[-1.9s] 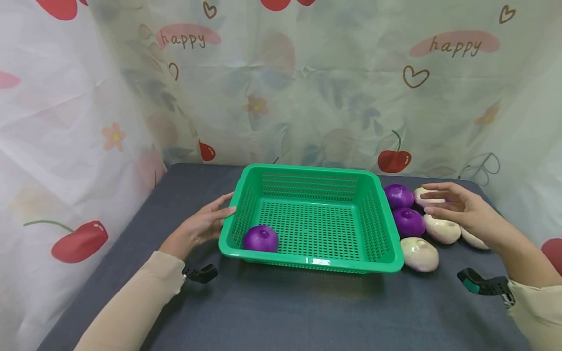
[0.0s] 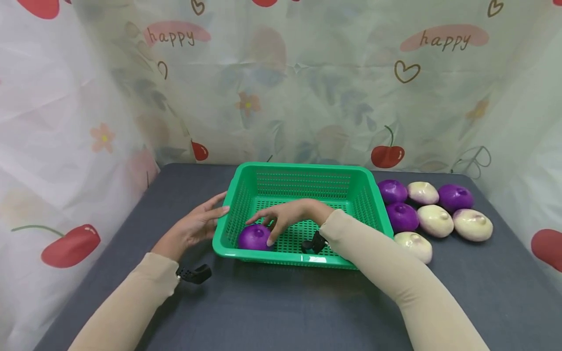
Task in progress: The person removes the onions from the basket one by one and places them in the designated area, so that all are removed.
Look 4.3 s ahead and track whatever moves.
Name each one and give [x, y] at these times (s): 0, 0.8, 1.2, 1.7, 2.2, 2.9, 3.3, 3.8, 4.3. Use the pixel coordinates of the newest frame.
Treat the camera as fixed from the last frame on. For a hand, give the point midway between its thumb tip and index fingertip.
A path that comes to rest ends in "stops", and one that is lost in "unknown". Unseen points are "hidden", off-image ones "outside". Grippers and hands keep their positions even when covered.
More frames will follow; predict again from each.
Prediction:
purple onion: [256, 239] [256, 239] [263, 225] [316, 174] [390, 161] [453, 197] [463, 231] [458, 251] [453, 250]
right hand: [258, 231] [257, 235] [265, 222] [317, 173] [390, 161] [449, 195] [461, 227] [459, 244] [453, 244]

